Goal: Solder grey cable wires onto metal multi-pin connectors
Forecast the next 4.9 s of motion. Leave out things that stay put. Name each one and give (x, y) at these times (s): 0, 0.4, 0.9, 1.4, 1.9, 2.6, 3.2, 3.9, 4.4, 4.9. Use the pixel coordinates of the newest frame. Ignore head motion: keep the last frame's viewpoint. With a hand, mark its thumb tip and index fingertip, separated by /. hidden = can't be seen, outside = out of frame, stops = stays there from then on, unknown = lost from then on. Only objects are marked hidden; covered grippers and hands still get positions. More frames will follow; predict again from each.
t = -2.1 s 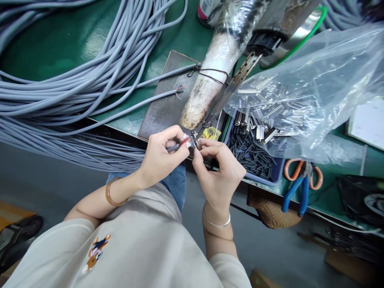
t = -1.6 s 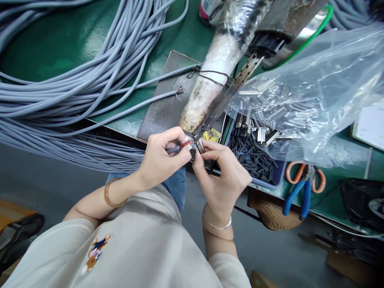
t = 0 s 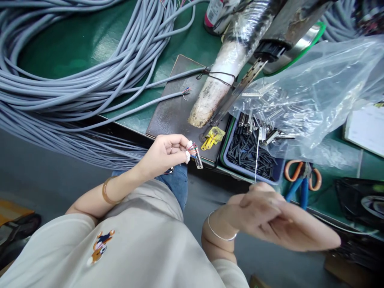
metal multi-pin connector: (197, 158) (197, 161) (195, 166) (195, 166) (194, 166) (197, 161) (196, 160) (197, 158) (177, 154) (192, 160)
grey multi-core cable: (179, 153) (179, 158) (178, 160) (178, 159) (177, 158) (179, 158) (177, 158) (174, 161) (154, 158) (174, 161)
thin silver solder wire: (257, 160) hidden hidden hidden hidden hidden hidden (239, 152) (225, 145) (226, 142)
left hand: (189, 160)/(191, 154) (192, 165)/(192, 162) (191, 166)/(190, 164) (190, 165)/(189, 164) (187, 165)/(190, 163) (195, 165)/(190, 159) (192, 159)/(187, 157) (189, 162)/(181, 159) (163, 158)/(156, 158) (196, 169)/(180, 160)
right hand: (251, 194)/(240, 190) (198, 159)/(197, 154) (198, 157)/(195, 156) (198, 156)/(195, 158) (203, 161)/(199, 152) (200, 159)/(196, 159) (201, 158)/(197, 153) (276, 192)/(272, 179) (211, 166)/(213, 168) (207, 167)/(209, 172)

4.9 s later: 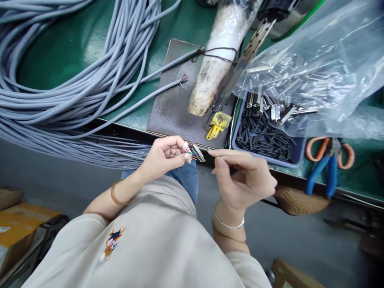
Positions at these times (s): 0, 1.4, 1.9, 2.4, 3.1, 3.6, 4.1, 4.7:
metal multi-pin connector: (197, 152) (168, 155) (170, 167) (195, 169) (196, 160) (197, 155) (195, 150) (194, 154)
grey multi-core cable: (178, 155) (150, 160) (149, 168) (169, 172) (173, 159) (175, 157) (174, 151) (174, 150)
thin silver solder wire: (232, 128) (228, 139) (223, 141) (227, 140) (227, 138) (226, 133) (225, 134) (221, 135)
left hand: (201, 162)/(184, 154) (151, 159)/(146, 159) (151, 174)/(148, 173) (179, 179)/(184, 182) (194, 165)/(186, 160) (199, 162)/(188, 157) (195, 149)/(181, 148) (198, 152)/(181, 148)
right hand: (214, 157)/(217, 163) (210, 167)/(218, 179) (203, 168)/(205, 178) (208, 166)/(209, 173) (206, 166)/(206, 170) (206, 160)/(207, 164) (202, 162)/(203, 166) (195, 163)/(196, 166)

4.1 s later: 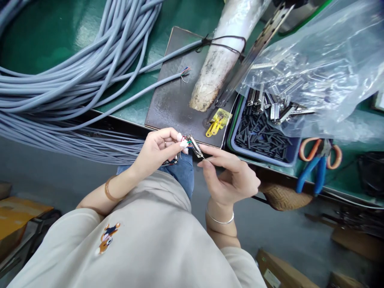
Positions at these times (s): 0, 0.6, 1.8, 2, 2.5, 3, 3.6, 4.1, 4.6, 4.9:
metal multi-pin connector: (195, 146) (193, 150) (200, 140) (198, 133) (201, 123) (208, 121) (207, 121) (205, 124) (203, 127) (205, 124)
grey multi-core cable: (173, 147) (173, 146) (180, 147) (177, 144) (180, 134) (183, 129) (183, 130) (182, 134) stops
thin silver solder wire: (227, 130) (222, 132) (229, 121) (225, 116) (231, 109) (231, 102) (228, 106) (232, 118) (225, 114) (227, 110)
left hand: (196, 146)/(180, 145) (198, 149)/(181, 144) (204, 155)/(191, 147) (198, 145)/(189, 142) (197, 130)/(190, 133) (202, 123)/(194, 127) (204, 127)/(195, 129) (203, 131)/(192, 133) (207, 137)/(190, 134) (204, 131)/(192, 131)
right hand: (201, 159)/(202, 163) (194, 160)/(195, 162) (207, 148)/(209, 150) (203, 146)/(205, 147) (204, 139)/(208, 144) (208, 134)/(210, 139) (207, 132)/(210, 134) (229, 141)/(234, 135) (208, 142)/(210, 145) (209, 140)/(212, 145)

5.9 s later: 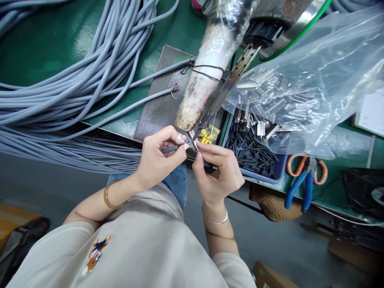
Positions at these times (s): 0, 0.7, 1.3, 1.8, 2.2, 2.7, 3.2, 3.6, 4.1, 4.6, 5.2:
metal multi-pin connector: (192, 142) (192, 143) (200, 167) (193, 167) (192, 165) (189, 157) (189, 147) (191, 141) (194, 138) (190, 139) (193, 137)
grey multi-core cable: (170, 149) (169, 148) (167, 170) (164, 174) (168, 176) (166, 162) (167, 155) (169, 149) stops
thin silver solder wire: (212, 127) (210, 131) (219, 142) hidden hidden hidden (215, 131) (217, 127) (214, 126) stops
left hand: (188, 146)/(180, 148) (189, 147)/(179, 148) (198, 184)/(182, 166) (182, 180)/(185, 167) (185, 176)/(183, 182) (191, 172)/(179, 166) (189, 160)/(176, 156) (186, 148)/(178, 150) (186, 145)/(179, 149) (189, 148)/(179, 148) (186, 143)/(180, 148)
right hand: (196, 154)/(198, 160) (192, 156)/(195, 163) (198, 170)/(205, 176) (196, 164)/(203, 171) (195, 164)/(201, 170) (191, 170)/(192, 174) (196, 160)/(197, 163) (194, 155)/(195, 162) (194, 150)/(196, 155) (194, 151)/(196, 156) (191, 148)/(193, 152)

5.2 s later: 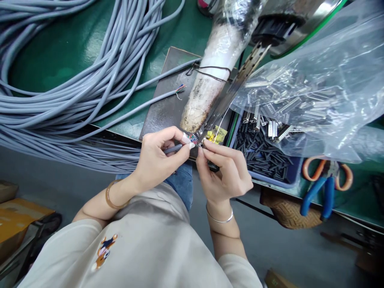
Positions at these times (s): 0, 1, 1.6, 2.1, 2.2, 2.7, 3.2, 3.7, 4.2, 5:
metal multi-pin connector: (199, 138) (193, 148) (200, 162) (199, 180) (193, 165) (199, 149) (199, 149) (202, 162) (198, 160) (190, 144)
grey multi-core cable: (173, 149) (172, 162) (167, 174) (169, 178) (165, 170) (170, 166) (171, 165) (175, 171) (172, 169) (168, 157)
thin silver solder wire: (219, 127) (245, 161) (237, 150) (255, 119) (254, 117) hidden hidden hidden hidden (229, 153)
small black heat-shrink sleeve: hidden hidden hidden hidden (248, 154) (203, 166) (195, 167) hidden hidden hidden
left hand: (192, 145)/(186, 149) (181, 168)/(191, 154) (179, 178)/(185, 169) (190, 183)/(180, 185) (185, 173)/(173, 174) (186, 167)/(183, 160) (185, 166)/(184, 161) (191, 182)/(194, 184) (195, 176)/(189, 175) (191, 158)/(178, 157)
right hand: (197, 150)/(199, 154) (243, 198)/(223, 185) (238, 170)/(229, 172) (245, 153)/(248, 160) (252, 151)/(251, 157) (211, 172)/(208, 169) (198, 169)/(195, 170) (205, 169)/(207, 159) (210, 166)/(204, 157) (226, 174)/(230, 166)

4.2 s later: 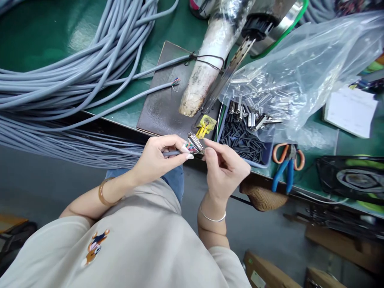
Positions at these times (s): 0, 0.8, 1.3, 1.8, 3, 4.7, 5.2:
metal multi-pin connector: (196, 143) (188, 129) (192, 127) (195, 124) (191, 127) hidden hidden
grey multi-core cable: (172, 153) (168, 142) (171, 136) (172, 133) (172, 136) hidden hidden
grey multi-core cable: (161, 86) (161, 86) (161, 86) (161, 86) (161, 86) (172, 150) (168, 157)
thin silver solder wire: hidden (222, 134) (213, 114) hidden hidden (254, 157) (244, 144)
left hand: (193, 157)/(187, 157) (189, 141)/(177, 142) (191, 135)/(180, 136) (193, 132)/(183, 133) (190, 136)/(181, 137) (175, 155)/(179, 152) (184, 149)/(175, 160)
right hand: (206, 148)/(200, 142) (220, 153)/(224, 146) (198, 141)/(201, 144) (197, 136)/(200, 138) (196, 138)/(197, 141) (287, 206)/(268, 181) (268, 181)/(254, 167)

